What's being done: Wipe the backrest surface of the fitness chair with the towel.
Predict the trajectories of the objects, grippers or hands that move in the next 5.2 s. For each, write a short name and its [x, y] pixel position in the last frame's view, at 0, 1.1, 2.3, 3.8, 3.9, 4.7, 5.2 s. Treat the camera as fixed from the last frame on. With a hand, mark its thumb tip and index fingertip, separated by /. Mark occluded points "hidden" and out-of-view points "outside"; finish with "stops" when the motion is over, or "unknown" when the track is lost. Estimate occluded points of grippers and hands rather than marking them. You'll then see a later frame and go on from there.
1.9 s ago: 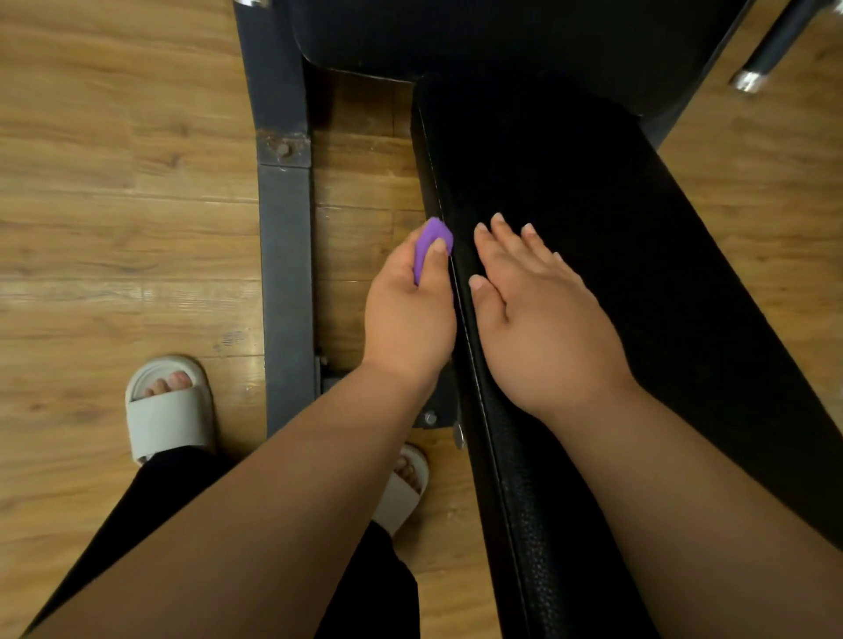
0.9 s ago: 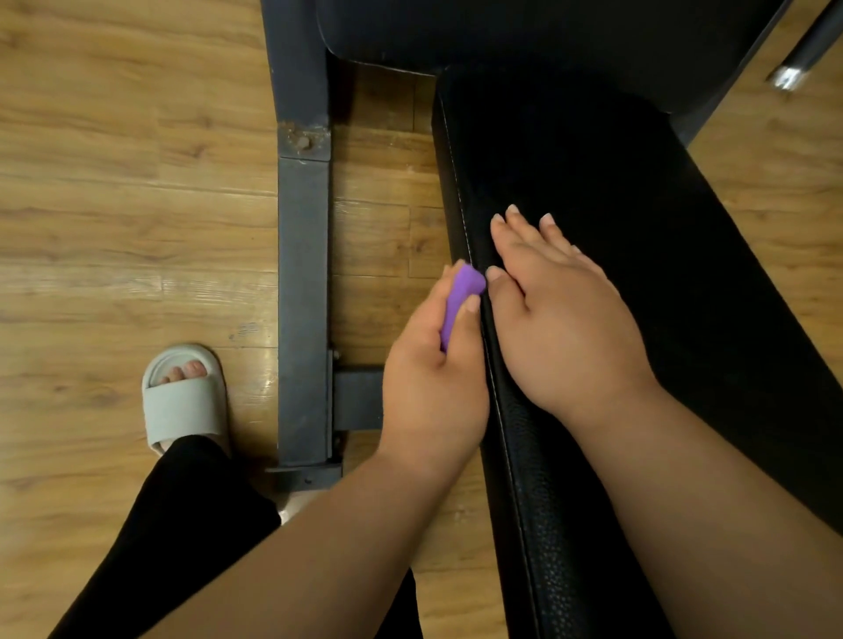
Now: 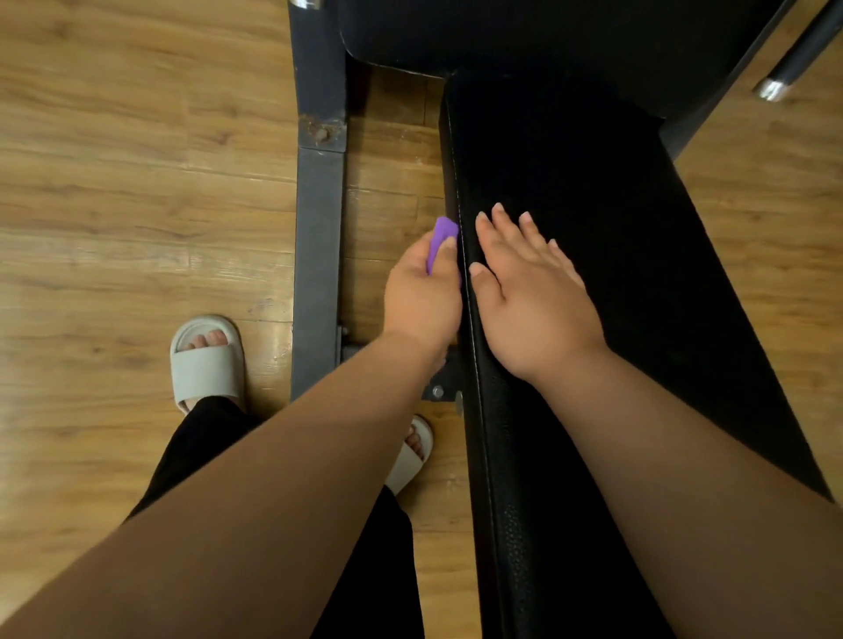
purple towel: [441, 238] [434, 249] [456, 277] [450, 283] [447, 285] [441, 276] [443, 289]
left hand: [449, 242]/[455, 233] [439, 243]/[458, 243] [460, 278]/[449, 252] [458, 288]/[453, 265] [456, 288]/[452, 269] [446, 276]/[465, 273] [450, 291]/[461, 280]
right hand: [478, 256]/[482, 202] [475, 255]/[476, 202] [487, 292]/[492, 233] [487, 290]/[485, 234] stops

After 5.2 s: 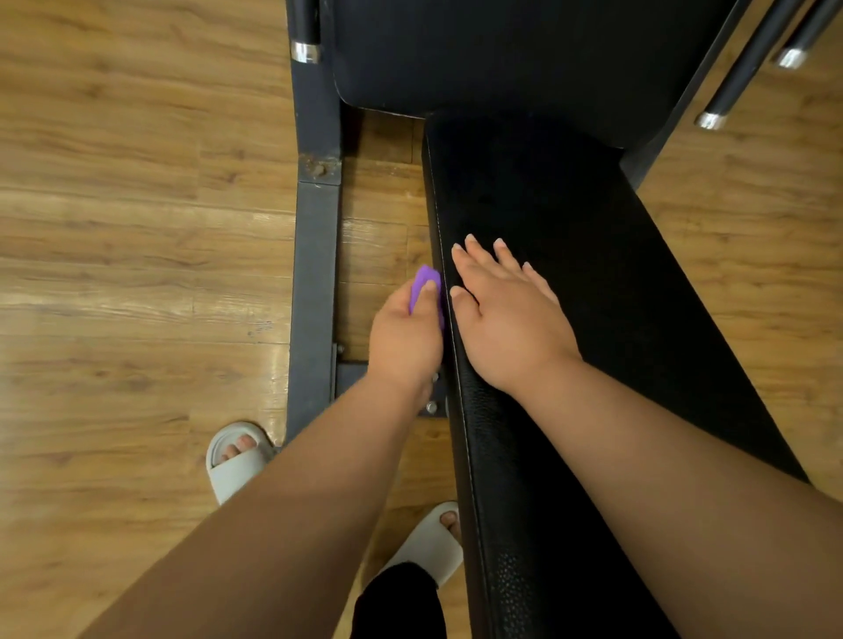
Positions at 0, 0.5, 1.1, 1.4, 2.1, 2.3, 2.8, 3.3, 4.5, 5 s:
purple towel: [424, 283] [432, 285] [438, 323] [436, 302] [425, 302] [425, 317] [425, 332] [431, 348] [444, 398] [440, 383]
left hand: [430, 283]/[440, 277] [438, 285]/[435, 267] [444, 327]/[438, 294] [443, 307]/[438, 277] [433, 302]/[442, 290] [430, 319]/[450, 311] [431, 332]/[454, 325] [438, 343]/[457, 332] [456, 403]/[447, 365] [450, 387]/[438, 355]
right hand: [457, 281]/[453, 234] [468, 337]/[468, 279] [466, 329]/[462, 275] [467, 330]/[461, 276] [464, 330]/[458, 276] [462, 331]/[456, 276] [463, 330]/[456, 275] [474, 332]/[460, 283] [482, 391]/[472, 325] [482, 390]/[470, 327]

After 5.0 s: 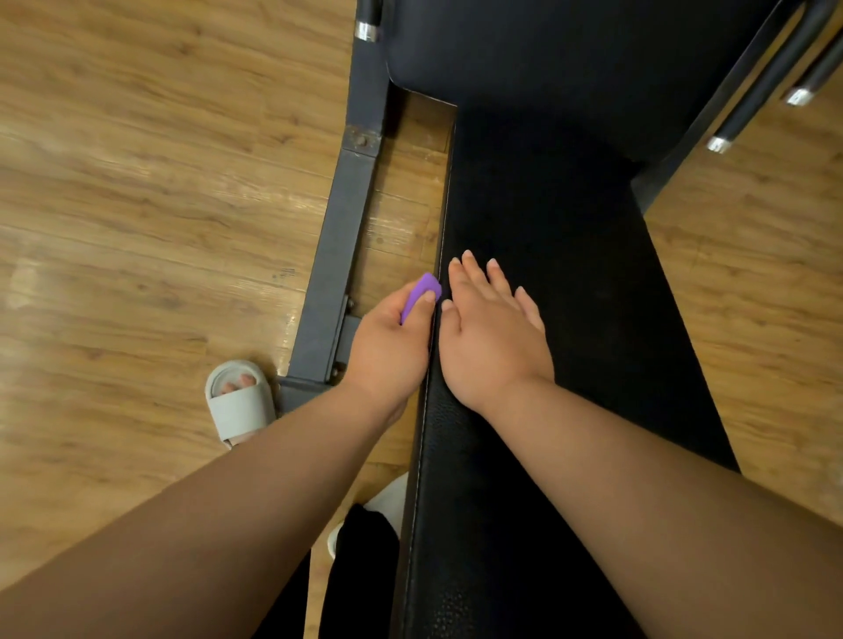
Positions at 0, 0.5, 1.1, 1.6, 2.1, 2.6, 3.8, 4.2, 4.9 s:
purple towel: [421, 292] [425, 283] [418, 279] [417, 297] [416, 314] [416, 299] [419, 345] [419, 357] [414, 330]
left hand: [428, 292]/[424, 274] [431, 284]/[430, 266] [423, 276]/[437, 273] [421, 297]/[440, 296] [418, 310]/[438, 303] [430, 295]/[430, 282] [431, 343]/[428, 318] [429, 355]/[430, 328] [422, 333]/[425, 320]
right hand: [451, 294]/[453, 249] [451, 292]/[454, 246] [448, 290]/[450, 243] [449, 290]/[450, 245] [449, 290]/[450, 245] [444, 296]/[447, 251] [449, 357]/[461, 300] stops

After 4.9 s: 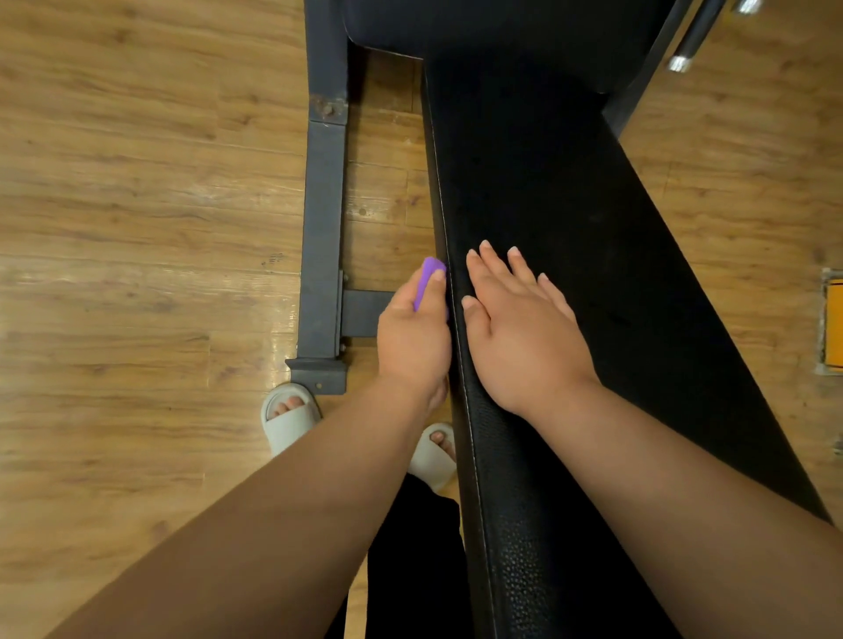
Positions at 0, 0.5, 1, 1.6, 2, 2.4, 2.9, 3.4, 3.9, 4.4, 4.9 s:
purple towel: [429, 277] [430, 312] [431, 322] [439, 311] [442, 330] [441, 330] [431, 323] [429, 335] [432, 349] [438, 337] [442, 368]
left hand: [439, 277]/[436, 267] [434, 304]/[458, 301] [438, 313]/[455, 305] [450, 310]/[445, 290] [451, 326]/[447, 304] [452, 329]/[447, 306] [440, 320]/[445, 311] [437, 334]/[455, 330] [442, 346]/[461, 345] [447, 333]/[442, 310] [451, 367]/[459, 346]
right hand: [470, 289]/[470, 239] [471, 289]/[468, 238] [471, 290]/[470, 240] [475, 354]/[481, 291] [477, 349]/[479, 289] [479, 349]/[477, 289] [478, 351]/[477, 290] [477, 349]/[473, 289] [475, 349]/[472, 290] [474, 351]/[473, 292] [481, 406]/[479, 335]

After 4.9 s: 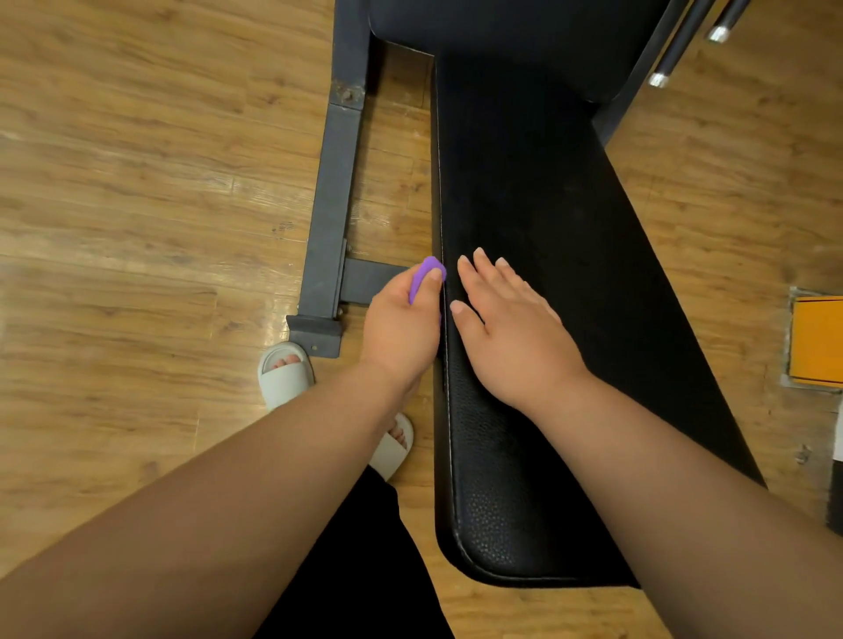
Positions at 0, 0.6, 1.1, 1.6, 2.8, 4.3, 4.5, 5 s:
purple towel: [425, 274] [428, 293] [429, 303] [422, 320] [424, 336] [438, 375] [429, 347] [430, 382]
left hand: [433, 269]/[441, 260] [437, 295]/[434, 275] [439, 304]/[436, 280] [431, 317]/[437, 300] [433, 338]/[432, 314] [444, 371]/[440, 339] [439, 345]/[438, 326] [437, 382]/[439, 361]
right hand: [453, 295]/[458, 248] [456, 328]/[456, 277] [456, 326]/[456, 275] [454, 327]/[456, 275] [456, 330]/[456, 276] [473, 393]/[472, 331] stops

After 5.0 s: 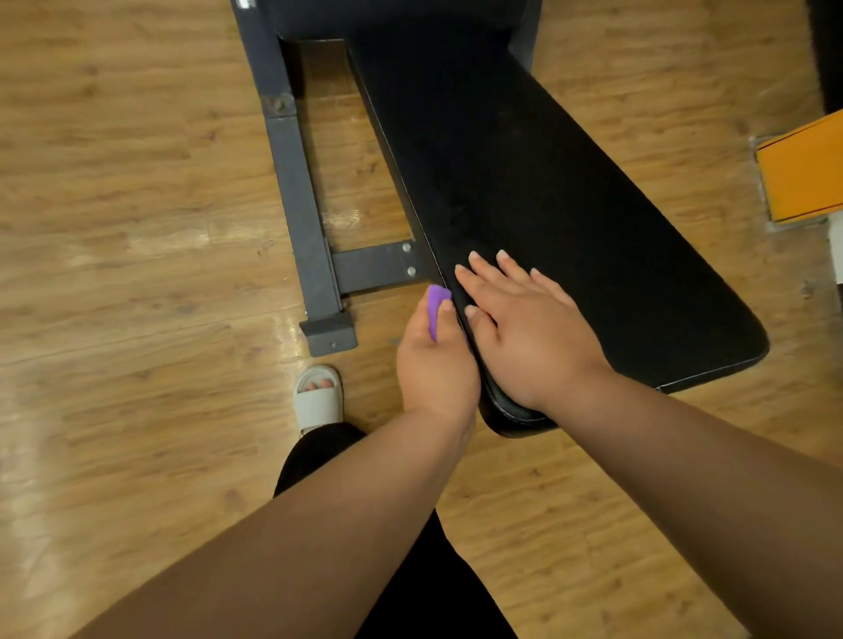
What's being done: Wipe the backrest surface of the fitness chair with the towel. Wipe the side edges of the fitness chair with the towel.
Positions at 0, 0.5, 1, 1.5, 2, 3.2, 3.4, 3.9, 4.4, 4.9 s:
purple towel: [437, 306] [436, 311] [429, 311] [433, 308] [445, 328] [456, 373] [454, 379] [459, 428] [455, 381] [593, 409]
left hand: [442, 301]/[440, 289] [439, 307]/[443, 294] [433, 307]/[452, 300] [438, 308]/[434, 295] [451, 325]/[445, 304] [462, 370]/[482, 365] [456, 371]/[481, 375] [463, 404]/[475, 394] [471, 361]/[466, 348] [556, 341]/[582, 301]
right hand: [472, 298]/[455, 254] [470, 299]/[453, 255] [470, 299]/[453, 257] [470, 307]/[453, 264] [504, 356]/[481, 305] [515, 365]/[492, 329] [515, 366]/[492, 330] [516, 367]/[490, 334] [476, 366]/[480, 339] [653, 389]/[682, 346]

